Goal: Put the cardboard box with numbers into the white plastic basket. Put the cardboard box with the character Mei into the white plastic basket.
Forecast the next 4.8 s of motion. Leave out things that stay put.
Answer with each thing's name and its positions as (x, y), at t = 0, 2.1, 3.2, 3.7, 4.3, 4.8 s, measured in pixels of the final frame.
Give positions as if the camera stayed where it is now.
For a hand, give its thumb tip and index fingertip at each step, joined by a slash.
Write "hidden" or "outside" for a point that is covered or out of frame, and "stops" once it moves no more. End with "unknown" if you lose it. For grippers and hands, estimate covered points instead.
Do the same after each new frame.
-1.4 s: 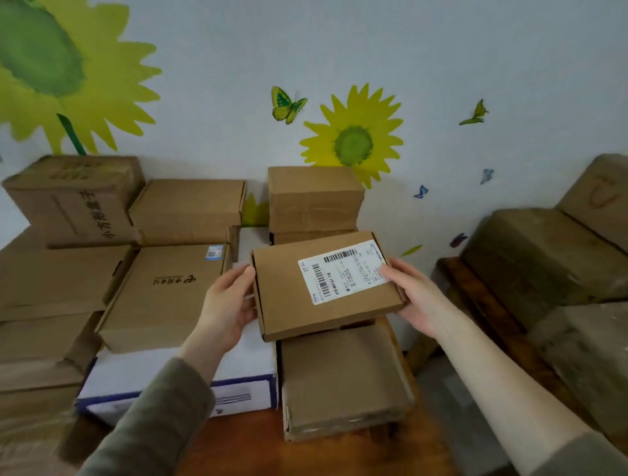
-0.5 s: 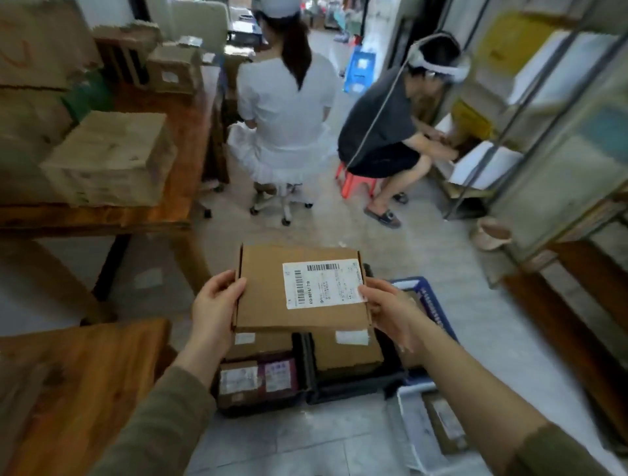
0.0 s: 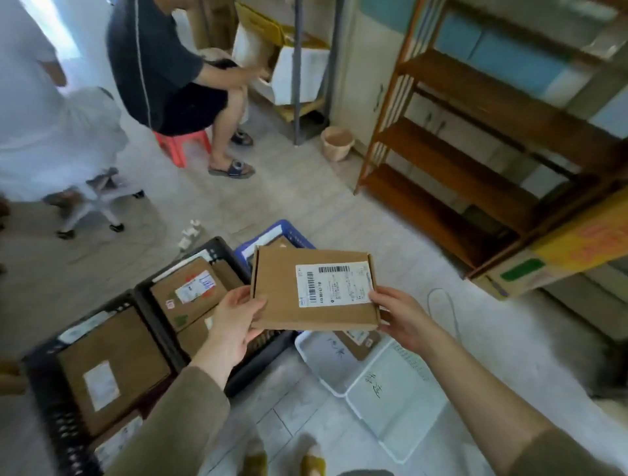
flat cardboard box with numbered shipping label: (314, 288) (333, 351) stops
left hand: (264, 297)/(255, 285) (320, 354)/(315, 355) (314, 273)/(312, 273) (99, 303)/(91, 307) unknown
right hand: (367, 296)/(362, 290) (334, 365)/(332, 373) (341, 274)/(340, 280) (146, 258)/(155, 261) unknown

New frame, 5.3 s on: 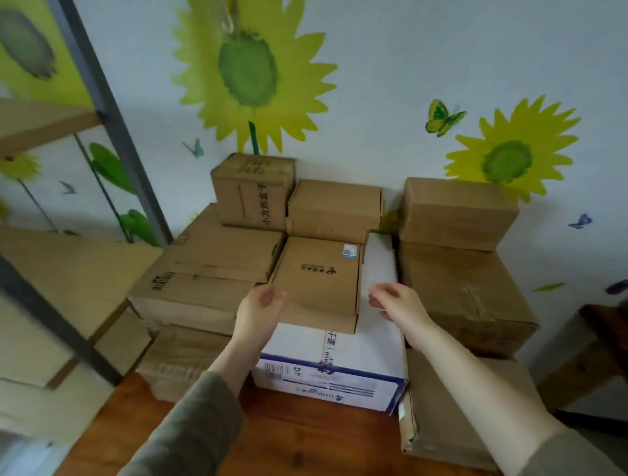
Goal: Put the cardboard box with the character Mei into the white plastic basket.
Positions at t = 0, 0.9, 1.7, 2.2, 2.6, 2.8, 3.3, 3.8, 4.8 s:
flat cardboard box with black Mei character sticker: (228, 251) (219, 245) (229, 238) (243, 259) (302, 294) (349, 363) outside hidden hidden
left hand: (283, 291)/(273, 282) (194, 235)/(184, 234) (168, 225)/(171, 224) (182, 242)/(187, 240) (253, 258)/(256, 258) (305, 300)/(305, 301) outside unknown
right hand: (367, 285)/(366, 290) (260, 243)/(271, 234) (288, 239)/(298, 225) (300, 259)/(313, 246) (369, 303)/(383, 297) (425, 398)/(448, 397) outside unknown

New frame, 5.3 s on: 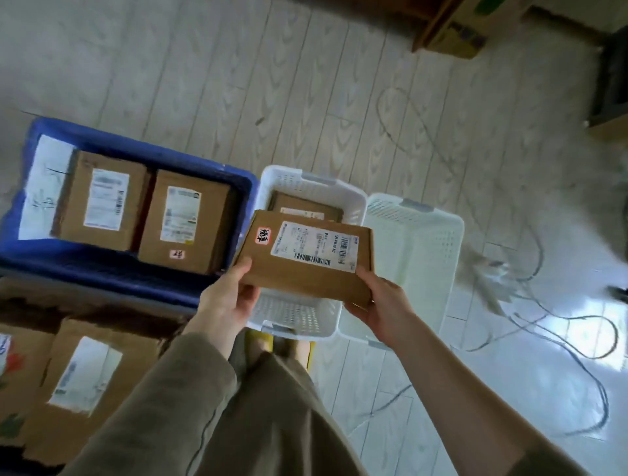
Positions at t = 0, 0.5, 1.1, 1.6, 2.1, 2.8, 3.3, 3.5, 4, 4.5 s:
flat cardboard box with black Mei character sticker: (306, 255) (299, 232) (302, 220) (303, 218) (302, 217) (302, 226) (302, 226) (302, 226) hidden hidden
left hand: (256, 260)/(253, 263) (275, 241)/(280, 244) (278, 234)/(279, 237) (289, 236)/(290, 224) (292, 233)/(293, 226) (142, 255)/(146, 242) unknown
right hand: (354, 270)/(348, 275) (320, 247)/(320, 254) (324, 243)/(320, 249) (313, 240)/(320, 227) (313, 233)/(317, 227) (231, 209)/(240, 203) unknown

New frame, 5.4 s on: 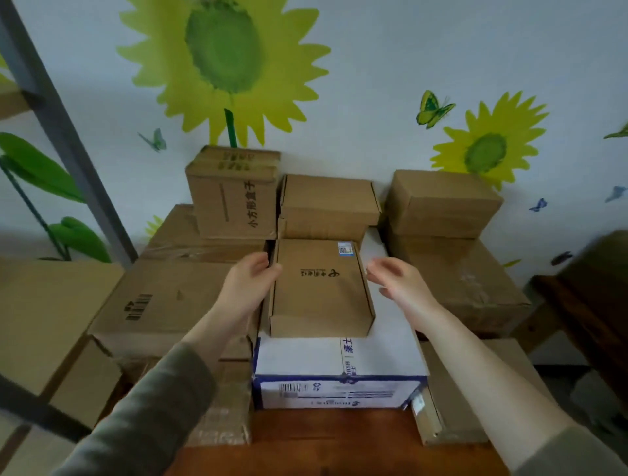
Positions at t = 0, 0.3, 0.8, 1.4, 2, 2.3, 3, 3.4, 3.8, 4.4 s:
flat cardboard box with blue Mei character sticker: (329, 199) (329, 199) (328, 197) (350, 205) (327, 250) (336, 259) outside outside hidden hidden
left hand: (278, 262)/(265, 247) (285, 215)/(272, 207) (289, 202)/(280, 200) (289, 219)/(283, 199) (256, 230)/(265, 230) (267, 234)/(279, 236) (514, 396)/(515, 408) outside unknown
right hand: (366, 260)/(365, 262) (378, 223)/(384, 225) (374, 205)/(375, 206) (399, 220)/(390, 215) (385, 247)/(371, 231) (396, 259)/(381, 244) outside unknown

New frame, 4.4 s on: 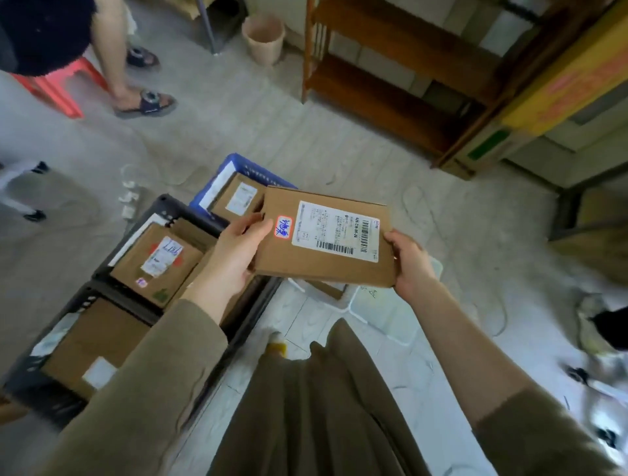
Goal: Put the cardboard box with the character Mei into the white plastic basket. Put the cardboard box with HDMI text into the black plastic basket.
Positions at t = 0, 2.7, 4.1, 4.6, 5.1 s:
flat cardboard box with blue Mei character sticker: (326, 238) (328, 269) (326, 274) (326, 274) hidden
left hand: (270, 216)/(267, 213) (311, 279)/(312, 281) (238, 238)/(234, 240) (96, 383)/(92, 383) outside
right hand: (385, 237)/(380, 233) (338, 287)/(341, 280) (284, 197)/(285, 201) (141, 264)/(148, 267) outside

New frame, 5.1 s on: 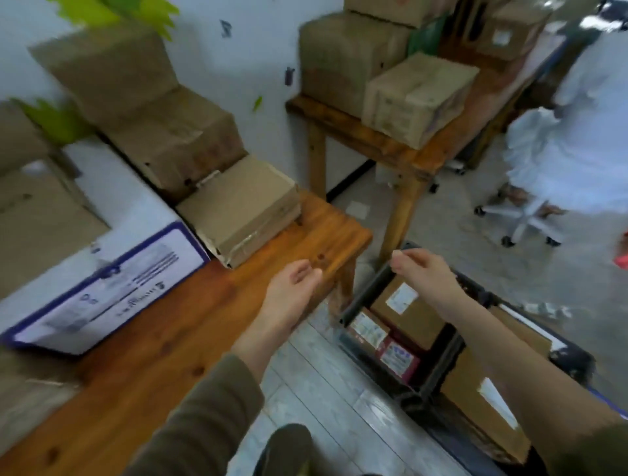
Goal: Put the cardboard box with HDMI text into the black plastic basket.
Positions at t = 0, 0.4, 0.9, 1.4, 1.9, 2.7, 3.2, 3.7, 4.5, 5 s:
cardboard box with HDMI text and blue sticker: (41, 224) (41, 224) (41, 224) (41, 224) (42, 223) outside outside (45, 186) (264, 190) (428, 211)
left hand: (321, 264)/(310, 255) (167, 234)/(164, 231) (43, 216)/(27, 219) outside outside outside outside outside (181, 180)/(187, 185) (401, 200)/(364, 198)
right hand: (392, 249)/(390, 256) (267, 196)/(272, 202) (173, 146)/(183, 158) (83, 175)/(89, 181) (57, 188)/(61, 195) outside (1, 124)/(10, 131) (42, 133)/(58, 135) (335, 174)/(314, 191) (496, 220)/(481, 223)

